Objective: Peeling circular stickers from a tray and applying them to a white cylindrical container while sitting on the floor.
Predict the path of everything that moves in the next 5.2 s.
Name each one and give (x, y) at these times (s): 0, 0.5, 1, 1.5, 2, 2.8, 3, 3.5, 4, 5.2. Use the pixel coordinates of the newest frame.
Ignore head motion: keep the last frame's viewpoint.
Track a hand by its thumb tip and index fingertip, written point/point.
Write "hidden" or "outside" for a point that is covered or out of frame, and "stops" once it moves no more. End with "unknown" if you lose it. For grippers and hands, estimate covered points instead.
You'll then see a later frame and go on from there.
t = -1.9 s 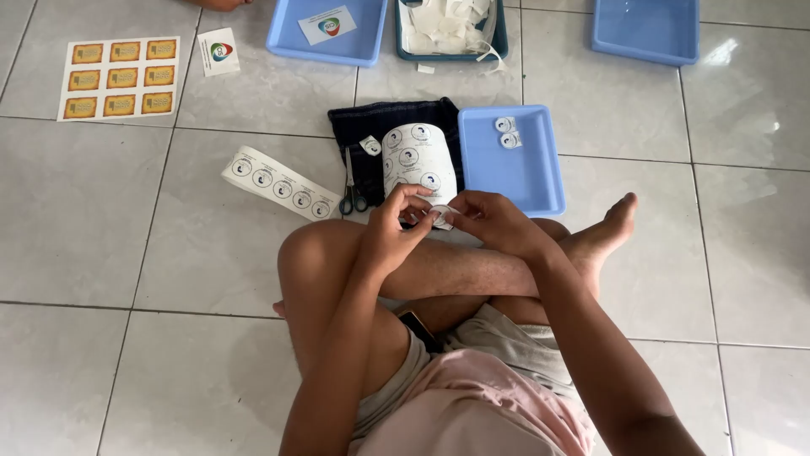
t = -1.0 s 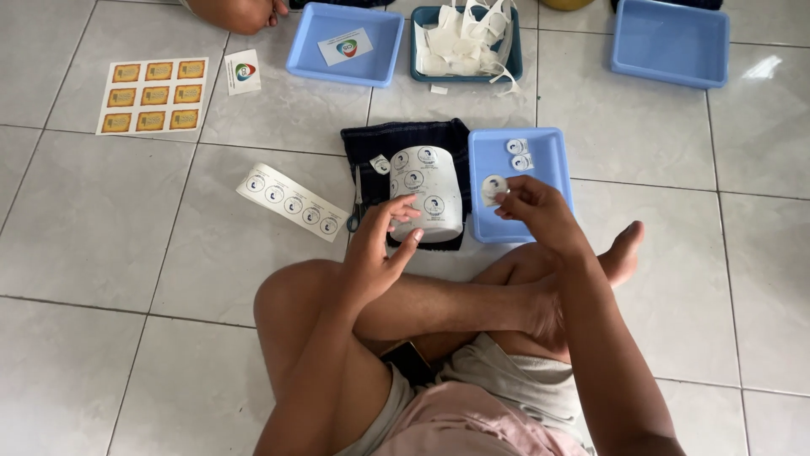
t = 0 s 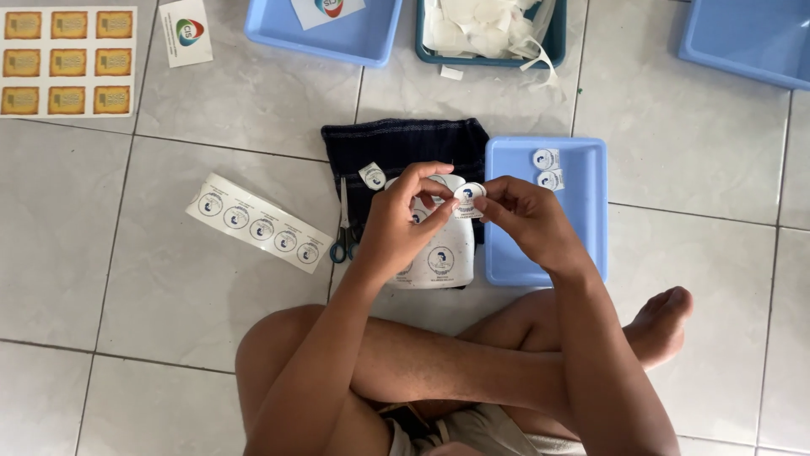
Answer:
white cylindrical container: (434, 241) (429, 234) (426, 236) (428, 234) (425, 234) (415, 233) stops
round logo sticker: (470, 198) (485, 183) (495, 179) (484, 203) (471, 209) (440, 222) (440, 218) (441, 219) (433, 221) (430, 222)
left hand: (455, 205)/(453, 172) (401, 145)/(437, 178) (398, 147)/(431, 162) (407, 152)/(429, 178) (398, 152)/(430, 182) (421, 213)/(409, 153) (419, 263)/(399, 162) (430, 241)/(397, 161) (410, 184)/(407, 173) (414, 225)/(408, 171)
right hand: (476, 201)/(472, 197) (490, 187)/(491, 182) (502, 182)/(500, 180) (494, 202)/(492, 201) (479, 210)/(478, 208) (449, 221)/(448, 222) (448, 216)/(446, 218) (449, 213)/(448, 218) (443, 216)/(446, 225) (444, 223)/(451, 235)

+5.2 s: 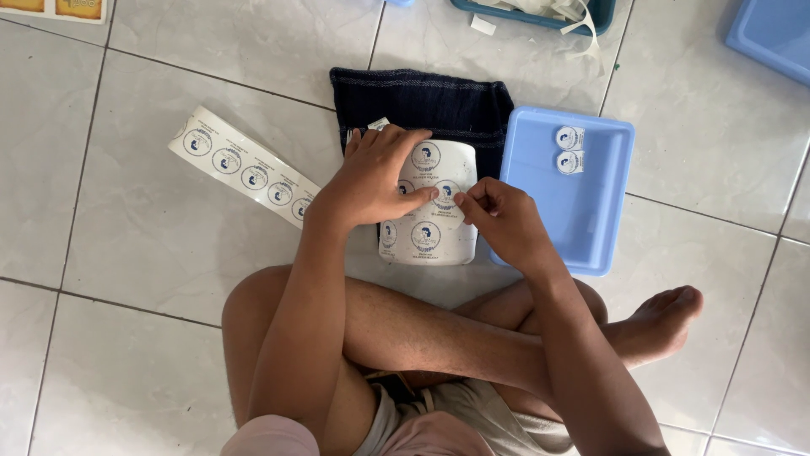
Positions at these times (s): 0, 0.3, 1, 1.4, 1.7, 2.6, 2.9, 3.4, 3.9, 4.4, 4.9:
left hand: (428, 195)/(427, 133) (427, 193)/(428, 133) (428, 194)/(427, 135) (429, 197)/(428, 134) (430, 196)/(426, 134) (452, 196)/(427, 128) (459, 199)/(427, 125) (461, 203)/(426, 126) (458, 180)/(422, 137) stops
right hand: (461, 197)/(465, 210) (461, 197)/(465, 210) (460, 196)/(466, 209) (461, 197)/(467, 208) (465, 197)/(469, 208) (481, 204)/(480, 211) (481, 199)/(480, 207) (487, 192)/(484, 203) (486, 195)/(485, 206) (486, 195)/(485, 207) (476, 195)/(480, 208)

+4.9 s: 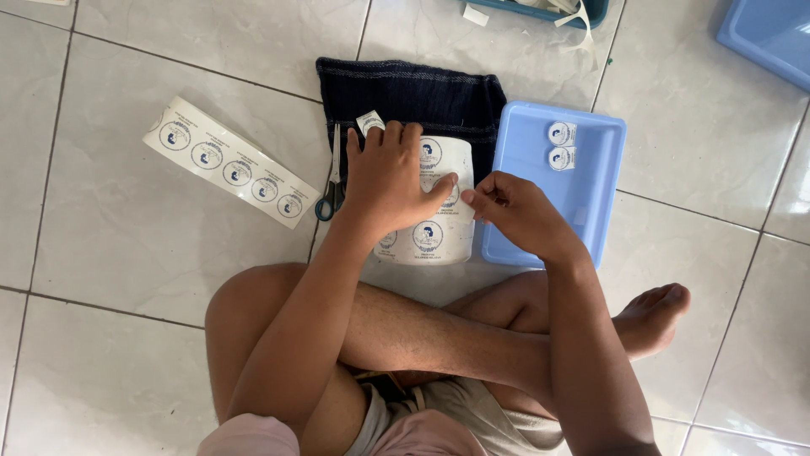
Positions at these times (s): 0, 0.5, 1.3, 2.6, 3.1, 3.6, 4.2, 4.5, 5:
round logo sticker: (447, 193) (446, 192) (444, 191) (456, 192) (467, 192) (458, 191) stops
left hand: (450, 179)/(412, 136) (446, 178)/(415, 134) (430, 187)/(420, 126) (457, 174)/(431, 112) (460, 164)/(446, 141) (456, 203)/(435, 129) (455, 181)/(431, 138) stops

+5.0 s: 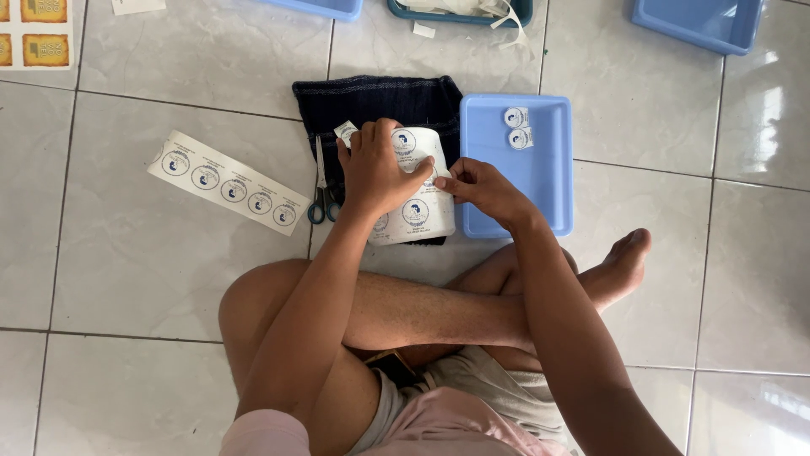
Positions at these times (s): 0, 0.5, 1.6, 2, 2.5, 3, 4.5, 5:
left hand: (430, 160)/(398, 132) (408, 169)/(396, 126) (413, 171)/(401, 124) (414, 171)/(399, 123) (417, 176)/(399, 123) (415, 173)/(399, 123) (421, 183)/(393, 118) (424, 165)/(396, 119)
right hand: (437, 180)/(450, 187) (448, 169)/(448, 185) (447, 176)/(447, 184) (448, 176)/(446, 184) (448, 175)/(448, 185) (446, 176)/(448, 186) (470, 155)/(461, 164) (468, 160)/(462, 169)

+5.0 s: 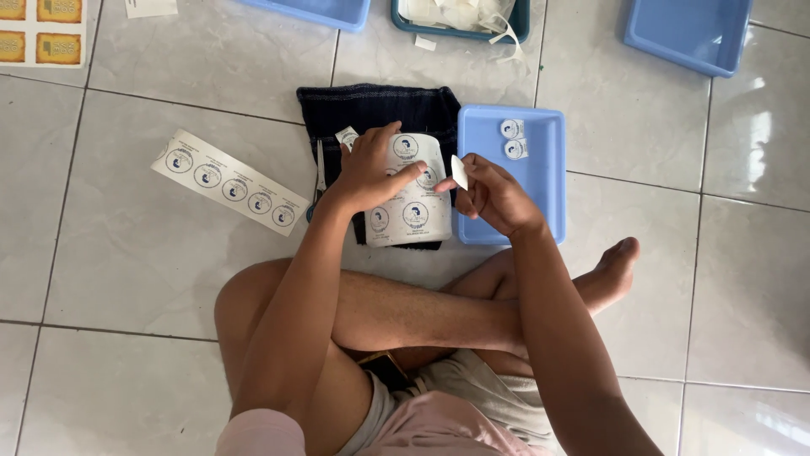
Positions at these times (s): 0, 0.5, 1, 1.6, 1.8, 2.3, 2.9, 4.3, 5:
white sticker backing paper: (459, 172) (547, 191) (529, 217) (588, 157) (650, 93) hidden hidden hidden hidden
left hand: (424, 170)/(398, 126) (387, 233)/(380, 205) (415, 333)/(399, 308) (411, 321)/(393, 306) (416, 322)/(396, 300) (420, 307)/(401, 294) (416, 315)/(398, 304) (340, 155)/(356, 122) (343, 150)/(349, 129)
right hand: (466, 166)/(460, 175) (553, 187)/(546, 196) (552, 224)/(538, 226) outside (667, 64)/(674, 90) (520, 159)/(509, 163) (522, 213)/(510, 205) (506, 197)/(504, 198) (501, 198)/(498, 199)

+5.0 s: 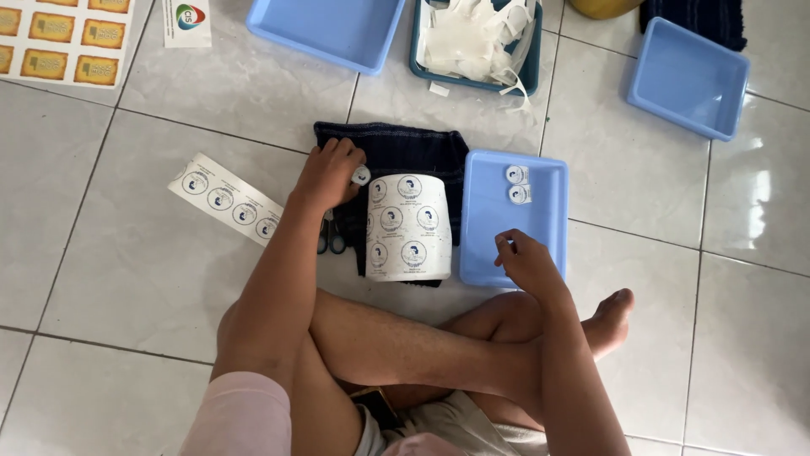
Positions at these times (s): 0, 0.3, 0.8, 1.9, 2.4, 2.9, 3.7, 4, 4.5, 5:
white cylindrical container: (409, 228) (409, 228) (409, 228) (419, 233) (430, 225) (429, 240) (429, 218) (421, 225) (429, 252) (436, 272)
round logo sticker: (361, 175) (361, 165) (408, 164) (513, 235) (513, 235) (513, 235) (512, 231) (518, 236) (529, 246) (529, 246)
left hand: (352, 183)/(360, 163) (354, 167)/(357, 160) (403, 200)/(398, 185) (417, 182)/(394, 157) (419, 148)/(409, 126) (432, 162)/(443, 178) (434, 165)/(440, 172) (396, 158)/(397, 144) (421, 297)/(409, 214) (420, 353)/(410, 324)
right hand: (503, 242)/(500, 242) (497, 240)/(494, 242) (501, 250)/(487, 245) (528, 241)/(534, 241) (540, 218)/(542, 216) (538, 219)/(534, 220) (519, 230)/(516, 230) (514, 229)/(511, 228) (498, 262)/(493, 257) (488, 294)/(487, 289)

